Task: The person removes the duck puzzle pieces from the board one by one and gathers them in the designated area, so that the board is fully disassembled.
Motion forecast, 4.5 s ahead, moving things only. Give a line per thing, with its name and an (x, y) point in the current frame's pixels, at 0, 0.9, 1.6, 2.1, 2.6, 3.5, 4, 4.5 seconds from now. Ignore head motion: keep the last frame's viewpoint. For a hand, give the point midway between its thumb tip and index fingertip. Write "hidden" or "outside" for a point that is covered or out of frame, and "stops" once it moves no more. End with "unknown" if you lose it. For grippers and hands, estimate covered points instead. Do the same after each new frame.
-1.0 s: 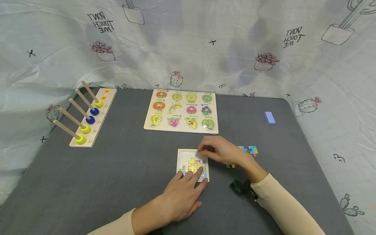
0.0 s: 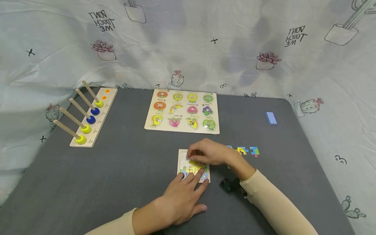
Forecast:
yellow jigsaw piece: (194, 164) (195, 166) (195, 165) (201, 161) (215, 162) (240, 164) (246, 165) (246, 164)
left hand: (207, 197) (207, 196) (209, 196) (207, 196) (201, 190) (193, 180) (195, 186) (194, 187)
right hand: (187, 161) (188, 164) (187, 162) (197, 158) (212, 156) (238, 160) (242, 161) (243, 162)

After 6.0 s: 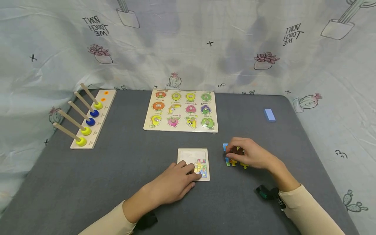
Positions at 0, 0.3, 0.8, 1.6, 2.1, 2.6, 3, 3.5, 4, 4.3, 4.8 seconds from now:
pink, yellow and green jigsaw piece: (202, 163) (202, 163) (202, 163) (202, 165) (201, 165) (201, 165) (201, 165) (201, 165) (201, 165) (202, 163) (211, 161)
right hand: (226, 157) (215, 158) (202, 160) (195, 164) (194, 164) (194, 164) (194, 163) (195, 165) (195, 164) (198, 161) (206, 159)

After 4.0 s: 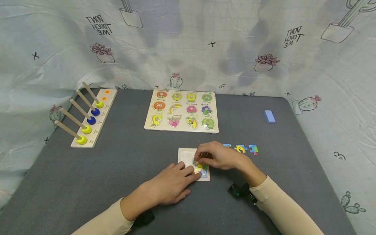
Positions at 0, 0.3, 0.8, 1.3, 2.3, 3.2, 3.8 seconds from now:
pink, yellow and green jigsaw piece: (201, 164) (203, 163) (212, 161) (225, 162) (253, 162) (259, 163) (259, 163)
left hand: (195, 186) (194, 186) (194, 186) (194, 186) (194, 186) (194, 186) (199, 195)
right hand: (196, 163) (198, 161) (207, 158) (221, 157) (249, 158) (255, 159) (250, 159)

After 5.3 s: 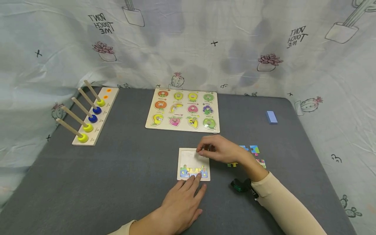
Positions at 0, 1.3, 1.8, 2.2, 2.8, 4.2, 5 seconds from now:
green and blue corner jigsaw piece: (184, 172) (184, 172) (184, 172) (184, 172) (185, 171) (217, 163) (234, 176)
right hand: (197, 155) (183, 165) (183, 168) (183, 168) (183, 167) (215, 159) (233, 170)

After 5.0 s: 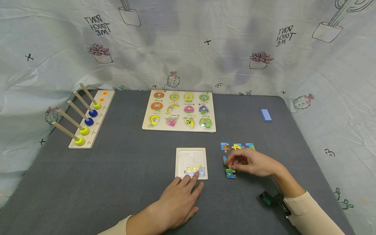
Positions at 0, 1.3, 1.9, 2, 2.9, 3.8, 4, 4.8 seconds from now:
right hand: (230, 168) (228, 167) (222, 164) (220, 164) (197, 163) (185, 169) stops

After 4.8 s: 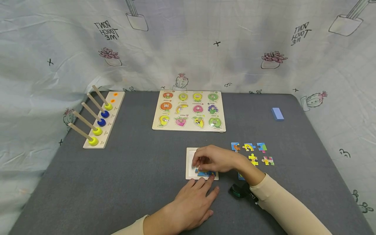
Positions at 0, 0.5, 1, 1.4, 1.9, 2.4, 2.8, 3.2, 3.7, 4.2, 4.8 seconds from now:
yellow and blue edge jigsaw piece: (203, 172) (203, 171) (208, 169) (219, 167) (235, 169) (250, 171) (259, 177) stops
left hand: (215, 204) (215, 204) (216, 204) (215, 204) (216, 203) (215, 202) (215, 200) (215, 199) (204, 174) (195, 167) (195, 167)
right hand: (195, 170) (195, 169) (201, 165) (213, 164) (229, 165) (245, 167) (253, 172) (252, 174) (252, 173) (250, 170) (237, 166)

